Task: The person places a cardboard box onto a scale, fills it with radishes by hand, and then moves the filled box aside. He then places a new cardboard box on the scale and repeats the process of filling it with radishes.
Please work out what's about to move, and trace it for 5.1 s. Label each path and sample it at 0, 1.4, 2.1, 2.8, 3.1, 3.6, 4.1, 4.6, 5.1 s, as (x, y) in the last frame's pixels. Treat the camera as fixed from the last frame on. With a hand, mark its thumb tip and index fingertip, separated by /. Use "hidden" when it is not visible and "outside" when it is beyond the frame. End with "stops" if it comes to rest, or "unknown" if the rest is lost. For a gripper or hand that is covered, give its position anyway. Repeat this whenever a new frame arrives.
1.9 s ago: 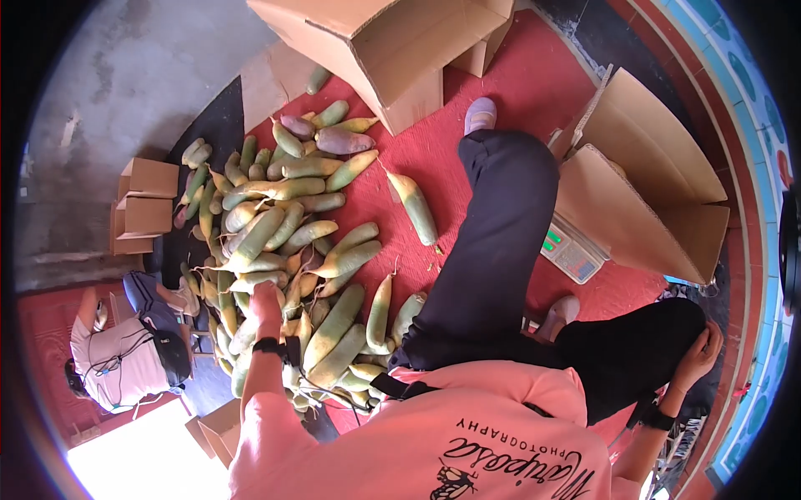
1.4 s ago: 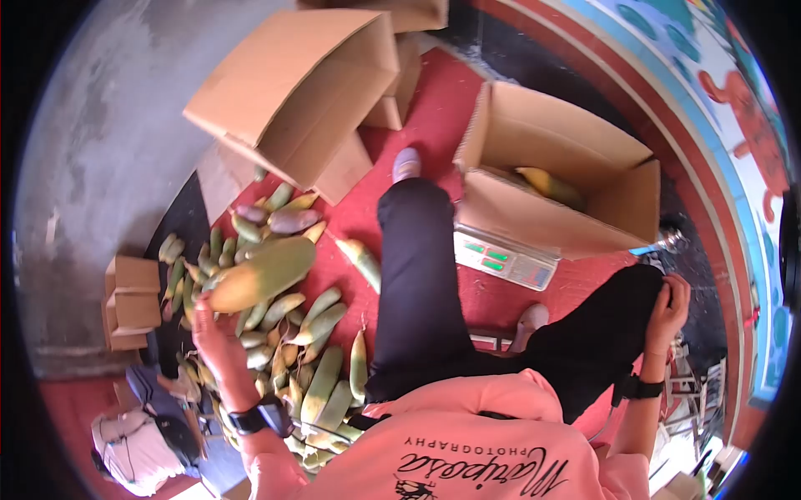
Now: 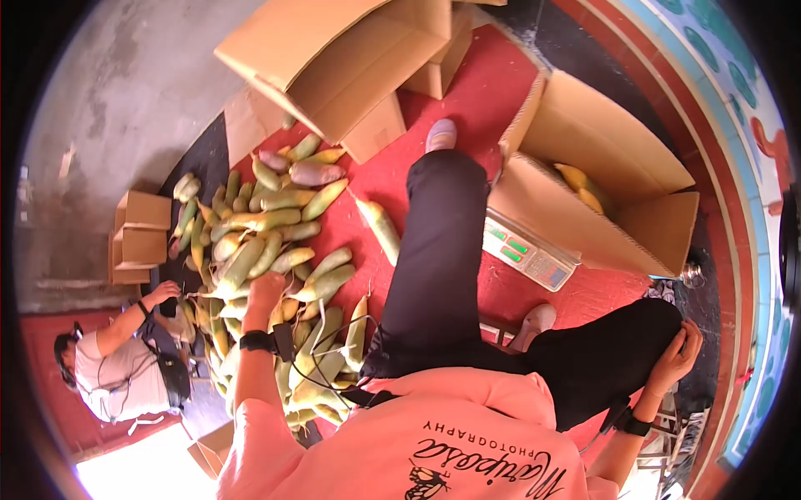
large green radish with yellow end: (315, 344) (320, 344) (310, 336) (311, 313) (319, 321) (310, 280) (485, 108) (585, 179) (586, 175)
left hand: (278, 280)/(276, 280) (304, 379)/(298, 383) (282, 355)/(273, 361) (302, 323)/(285, 312) (314, 346)/(292, 325) (297, 319)/(290, 313) (484, 178)/(466, 110) (596, 162)/(608, 136) (337, 184)/(337, 172)

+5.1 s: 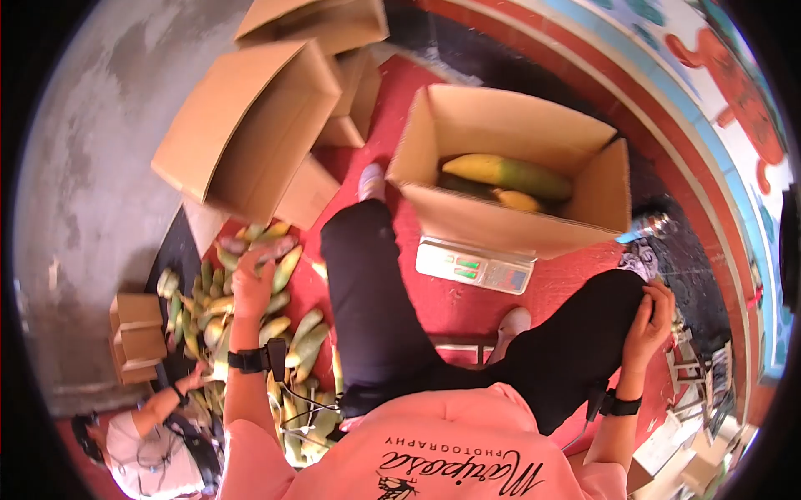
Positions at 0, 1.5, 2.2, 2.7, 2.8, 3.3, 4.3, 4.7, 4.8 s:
slender pale green radish with long root: (337, 369) (337, 369) (342, 374) (279, 282) (303, 241) (537, 198) stops
left hand: (270, 264)/(267, 254) (349, 401)/(340, 400) (348, 390)/(349, 393) (275, 335)/(280, 320) (282, 300)/(286, 277) (469, 169)/(467, 138) (328, 416)/(324, 412) (354, 426)/(351, 419) (357, 428)/(353, 418)

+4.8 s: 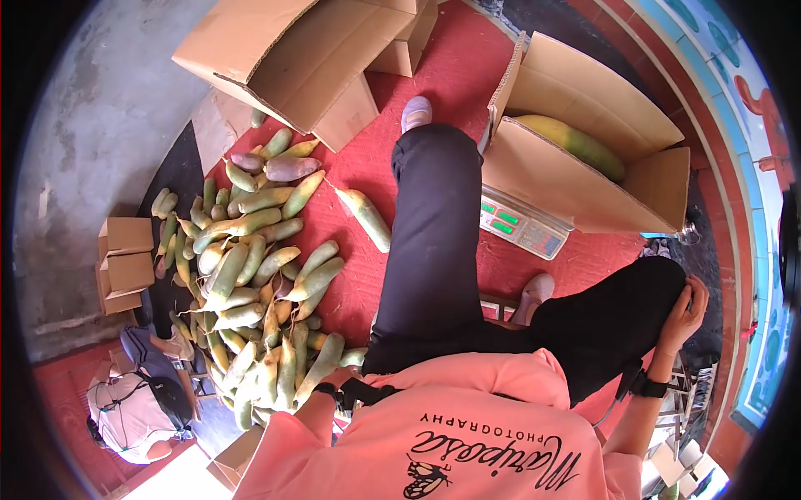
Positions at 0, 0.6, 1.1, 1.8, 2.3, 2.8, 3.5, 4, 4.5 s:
long green radish with yellow tip: hidden hidden hidden (312, 288) (455, 92) (577, 169) stops
left hand: (359, 377)/(354, 365) (364, 390)/(358, 367) (373, 391)/(362, 379) (302, 312)/(286, 310) (458, 113)/(448, 108) (554, 119)/(547, 91) (304, 309)/(301, 306) (286, 358)/(268, 346) (286, 364)/(271, 348)

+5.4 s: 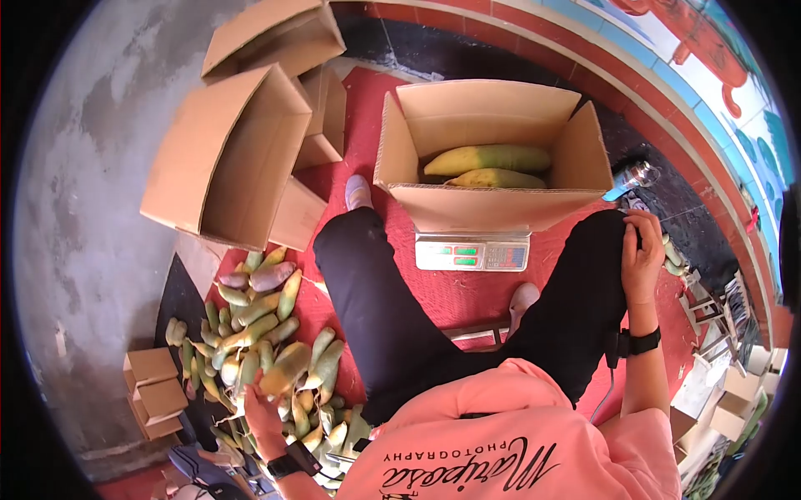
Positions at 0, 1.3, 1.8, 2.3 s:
medium yellow-green radish: (285, 370) (487, 154) stops
left hand: (242, 385)/(257, 390) (351, 144)/(361, 139) (329, 199)/(320, 186) (333, 203)/(324, 194)
right hand: (633, 227)/(631, 221) (651, 237)/(651, 232) (650, 235)/(648, 230) (648, 233)/(645, 229)

